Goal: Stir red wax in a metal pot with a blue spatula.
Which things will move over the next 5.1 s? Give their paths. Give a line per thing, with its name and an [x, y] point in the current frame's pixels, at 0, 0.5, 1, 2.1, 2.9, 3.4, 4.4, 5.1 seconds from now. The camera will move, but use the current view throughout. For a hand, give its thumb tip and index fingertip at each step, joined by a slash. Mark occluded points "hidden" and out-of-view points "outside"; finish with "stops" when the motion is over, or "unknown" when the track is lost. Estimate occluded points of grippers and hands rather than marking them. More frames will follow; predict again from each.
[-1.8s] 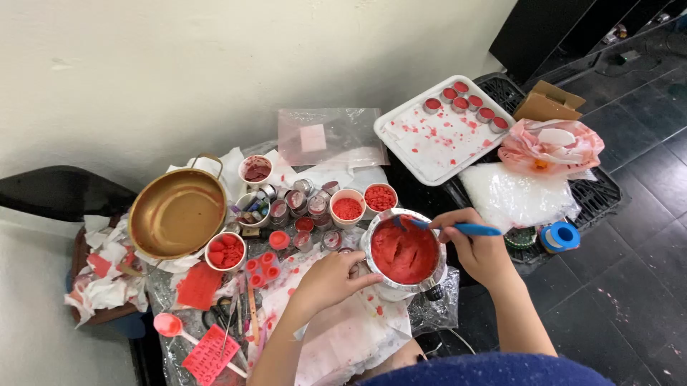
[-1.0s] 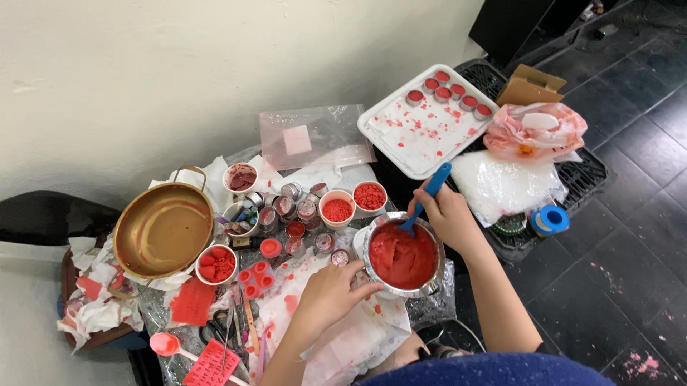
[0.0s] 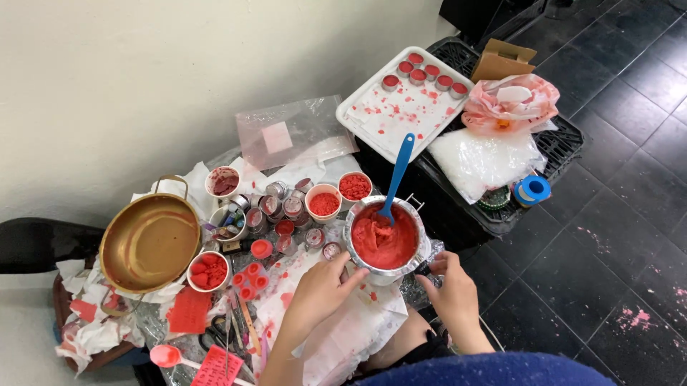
blue spatula: [397, 179] [397, 179] [397, 179] [397, 179] [393, 225] [388, 237] [413, 224] [440, 236]
right hand: [418, 276]/[441, 256] [432, 269]/[435, 253] [418, 284]/[437, 244] [420, 202]/[419, 176] [414, 201]/[408, 216] [397, 225]/[399, 236] [439, 228]/[424, 228] [461, 236]/[446, 234]

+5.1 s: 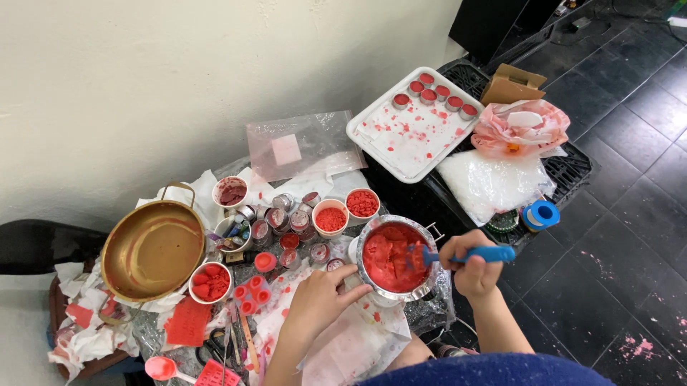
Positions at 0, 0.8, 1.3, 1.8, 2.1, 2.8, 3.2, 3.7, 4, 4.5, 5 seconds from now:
blue spatula: [459, 257] [453, 233] [457, 242] [457, 253] [442, 237] [440, 237] [456, 244] [446, 234] [451, 237] [454, 239] [470, 241]
left hand: [370, 290]/[357, 274] [372, 289]/[359, 272] [372, 290]/[359, 272] [372, 290]/[358, 274] [372, 289]/[360, 272] [374, 291]/[359, 273] [371, 285]/[354, 259] stops
right hand: [475, 254]/[457, 251] [462, 220]/[453, 231] [472, 235]/[463, 227] [479, 262]/[471, 249] [455, 231]/[444, 233] [453, 219]/[442, 231] [472, 235]/[468, 230] [456, 224]/[451, 226] [455, 232]/[451, 233] [488, 217]/[517, 199] [510, 229]/[496, 228]

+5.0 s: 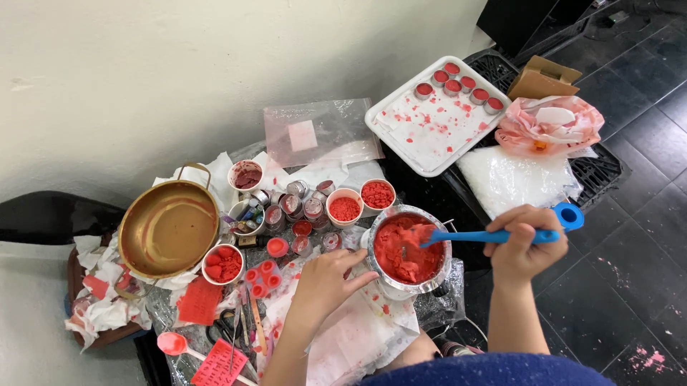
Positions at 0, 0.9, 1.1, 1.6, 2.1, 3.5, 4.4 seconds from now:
blue spatula: [483, 237] [458, 232] [473, 230] [487, 253] [488, 258] [469, 240] [414, 241]
right hand: [527, 227]/[511, 225] [508, 220]/[485, 222] [516, 227]/[509, 218] [557, 247]/[530, 257] [563, 247]/[533, 267] [524, 222]/[520, 225] [427, 213]/[426, 227]

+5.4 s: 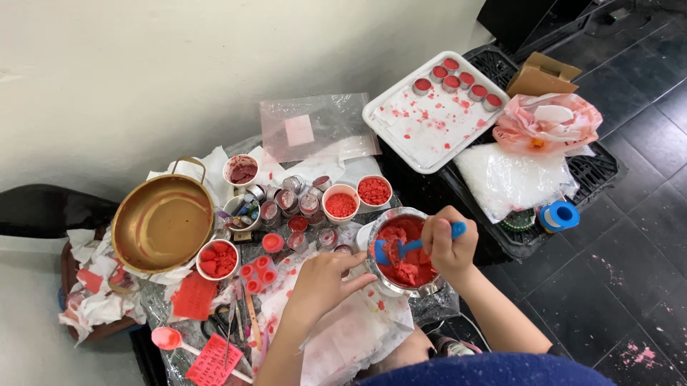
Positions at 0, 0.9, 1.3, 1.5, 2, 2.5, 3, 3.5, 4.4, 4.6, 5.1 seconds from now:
blue spatula: [419, 242] [411, 246] [418, 242] [412, 243] [407, 244] [397, 249] [393, 253] [425, 243] [426, 265] [424, 267] [404, 266]
right hand: [438, 218]/[435, 234] [416, 229]/[414, 240] [441, 219]/[429, 233] [431, 223]/[421, 238] [419, 225]/[413, 242] [396, 231]/[399, 250] [383, 246]/[391, 257] [452, 216]/[446, 240] [444, 271]/[436, 265] [433, 286]/[429, 273] [392, 266]/[400, 268]

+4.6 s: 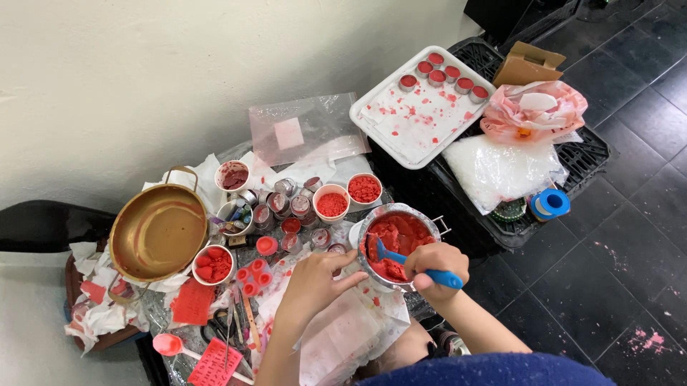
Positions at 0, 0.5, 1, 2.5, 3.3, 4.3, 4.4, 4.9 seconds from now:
blue spatula: [411, 263] [392, 263] [398, 243] [387, 222] [392, 227] [423, 228] stops
left hand: [367, 278]/[356, 255] [367, 276]/[357, 254] [367, 277]/[359, 254] [366, 280]/[357, 256] [370, 283]/[364, 258] [367, 278]/[360, 242] [366, 278]/[361, 242] [365, 276]/[370, 242]
right hand: [418, 281]/[416, 268] [379, 262]/[389, 265] [397, 222]/[399, 242] [385, 222]/[386, 208] [393, 228]/[397, 220] [445, 212]/[439, 213] stops

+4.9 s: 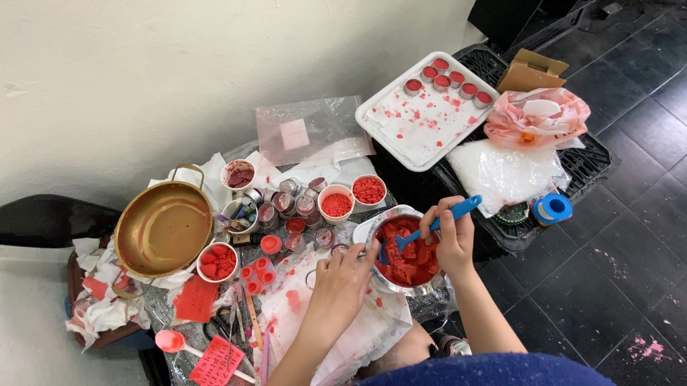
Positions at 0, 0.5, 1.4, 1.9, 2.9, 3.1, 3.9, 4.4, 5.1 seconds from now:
blue spatula: [426, 229] [425, 230] [426, 230] [426, 230] [389, 238] [396, 238] [400, 243] [416, 243] [425, 234]
left hand: [368, 276]/[374, 243] [383, 280]/[367, 236] [383, 270]/[368, 242] [386, 272]/[371, 259] [383, 294]/[358, 226] [381, 287]/[359, 228] [380, 297]/[375, 235] [384, 297]/[373, 234] [386, 292]/[376, 232]
right hand: [446, 210]/[438, 213] [444, 212]/[436, 216] [444, 214]/[438, 217] [444, 213]/[437, 216] [383, 254]/[388, 244] [392, 251]/[394, 244] [395, 231]/[393, 232] [416, 242]/[415, 241] [422, 230]/[413, 232]

